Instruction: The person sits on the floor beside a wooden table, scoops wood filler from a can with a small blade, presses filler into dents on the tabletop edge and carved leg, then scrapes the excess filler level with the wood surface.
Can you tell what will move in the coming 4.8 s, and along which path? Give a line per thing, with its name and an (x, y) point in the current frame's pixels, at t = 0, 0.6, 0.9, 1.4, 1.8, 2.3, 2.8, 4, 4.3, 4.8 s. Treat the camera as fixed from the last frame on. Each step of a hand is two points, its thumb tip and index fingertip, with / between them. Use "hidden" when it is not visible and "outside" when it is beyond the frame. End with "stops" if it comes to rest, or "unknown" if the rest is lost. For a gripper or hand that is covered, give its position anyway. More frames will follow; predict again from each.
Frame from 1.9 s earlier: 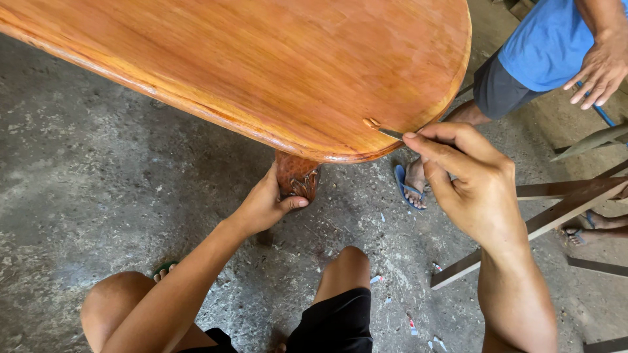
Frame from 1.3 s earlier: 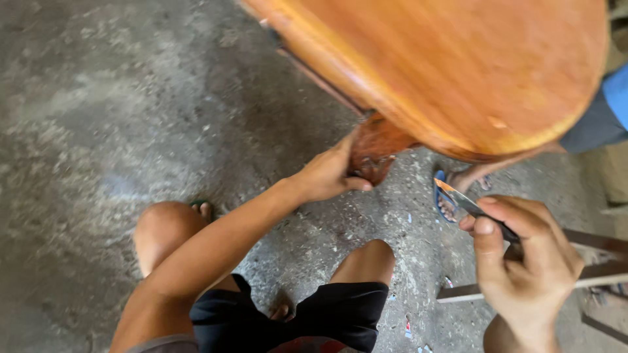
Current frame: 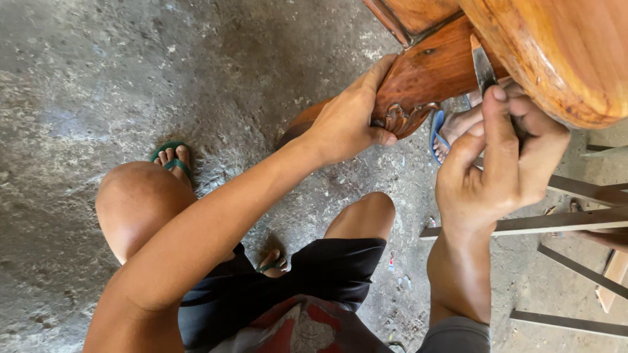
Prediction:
small knife with black handle: (488, 84) (502, 96) (481, 90) (473, 87) (447, 93) (441, 97) (438, 95) (445, 135) (440, 132) (432, 127)
left hand: (393, 145)/(391, 51) (392, 147)/(388, 53) (390, 149)/(387, 52) (388, 149)/(382, 53) (389, 148)/(384, 53) (389, 150)/(384, 53) (385, 150)/(379, 54) (366, 147)/(366, 128) (361, 147)/(363, 127) (358, 146)/(357, 126)
right hand: (497, 116)/(496, 86) (493, 112)/(495, 78) (472, 111)/(478, 79) (470, 113)/(477, 86) (445, 115)/(442, 89) (437, 119)/(436, 92) (435, 119)/(435, 85) (442, 140)/(454, 132) (449, 115)/(459, 111) (455, 132)/(467, 125)

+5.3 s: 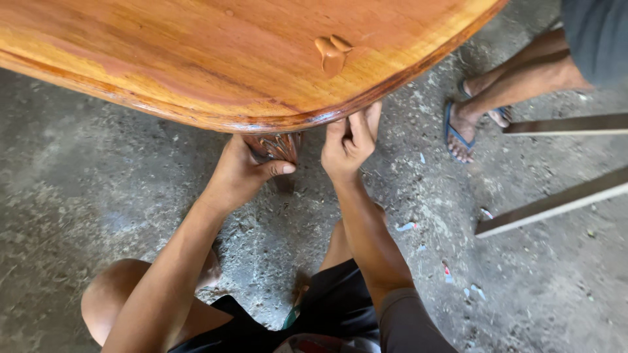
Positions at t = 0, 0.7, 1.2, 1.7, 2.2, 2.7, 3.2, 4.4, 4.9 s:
small knife with black handle: (347, 127) (335, 119) (365, 146) (383, 153) (380, 138) (373, 108) (355, 108) (389, 97) hidden
left hand: (294, 169)/(283, 144) (286, 170)/(272, 133) (284, 176)/(283, 162) (275, 188)/(275, 173) (279, 174)/(279, 161) (290, 167)/(272, 127) (238, 156)/(241, 113) (236, 104)/(237, 70) (238, 100)/(245, 72)
right hand: (336, 113)/(342, 98) (349, 112)/(341, 109) (371, 138)/(362, 140) (384, 154)/(384, 146) (382, 152)/(390, 138) (372, 115)/(379, 98) (357, 114)/(364, 96) (374, 92)/(383, 83) (365, 57)/(357, 46)

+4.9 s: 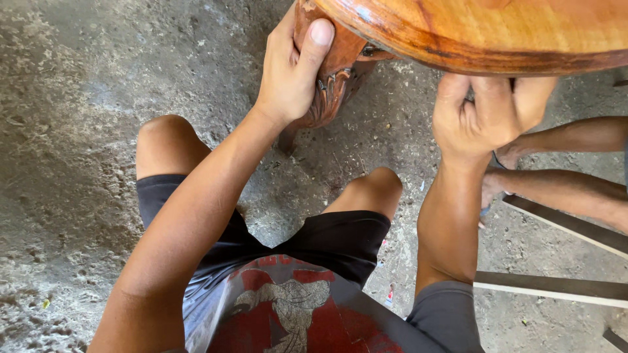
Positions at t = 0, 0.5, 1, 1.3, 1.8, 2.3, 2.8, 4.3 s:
right hand: (469, 56)/(473, 38) (473, 48)/(473, 39) (461, 55)/(461, 44) (465, 54)/(466, 44) (469, 65)/(466, 59) (463, 54)/(460, 51) (461, 56)/(457, 52) (427, 116)/(435, 97)

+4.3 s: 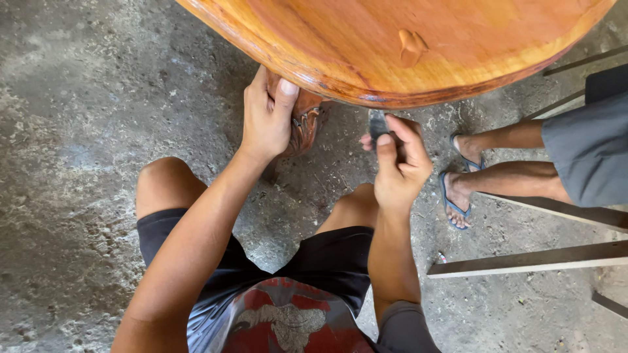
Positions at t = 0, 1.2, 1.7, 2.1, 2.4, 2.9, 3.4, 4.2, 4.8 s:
left hand: (292, 79)/(293, 60) (289, 78)/(290, 58) (291, 77)/(291, 61) (291, 78)/(292, 57) (291, 77)/(294, 52) (292, 78)/(295, 52) (292, 77)/(294, 52) (292, 77)/(292, 46) (291, 78)/(295, 54)
right hand: (383, 135)/(387, 118) (402, 90)/(394, 91) (405, 94)/(393, 88) (404, 94)/(393, 88) (393, 91)/(385, 93) (386, 93)/(376, 93) (385, 98)/(374, 94) (379, 98)/(368, 95) (392, 86)/(388, 91)

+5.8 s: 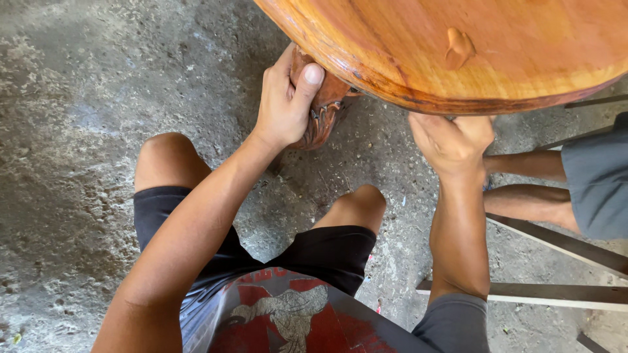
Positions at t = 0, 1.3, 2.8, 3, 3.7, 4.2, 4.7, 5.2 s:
small knife with black handle: hidden hidden (406, 139) (406, 137) (388, 131) hidden hidden hidden
left hand: (318, 68)/(324, 44) (316, 68)/(323, 44) (316, 77)/(318, 62) (311, 77)/(313, 68) (305, 74)/(308, 69) (320, 69)/(324, 37) stops
right hand: (419, 104)/(414, 105) (433, 103)/(423, 103) (409, 145)/(420, 127) (408, 138)/(420, 122) (389, 138)/(399, 122) (447, 110)/(439, 99) (438, 104)/(430, 97) (439, 97)/(435, 96)

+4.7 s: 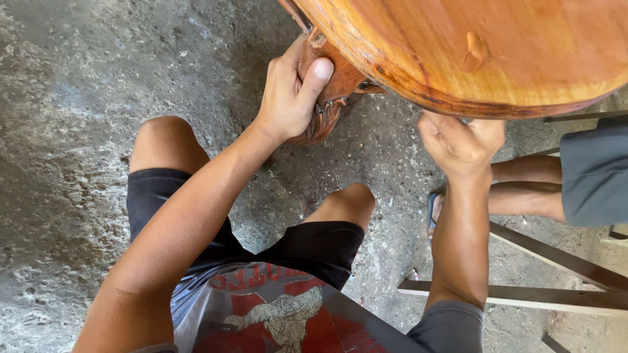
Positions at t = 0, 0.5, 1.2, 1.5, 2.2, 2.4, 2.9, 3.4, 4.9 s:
small knife with black handle: hidden hidden hidden hidden hidden hidden (389, 121) (378, 123) (470, 123)
left hand: (327, 64)/(330, 32) (328, 64)/(329, 32) (329, 65)/(331, 35) (330, 66)/(333, 37) (332, 66)/(333, 35) (332, 65)/(332, 38) (324, 65)/(328, 40) (322, 66)/(325, 42) (314, 62)/(322, 38)
right hand: (435, 109)/(429, 101) (436, 102)/(434, 101) (438, 112)/(432, 100) (440, 109)/(430, 98) (451, 115)/(440, 101) (453, 124)/(451, 109) (386, 135)/(393, 116) (365, 136)/(378, 121) (443, 115)/(445, 104)

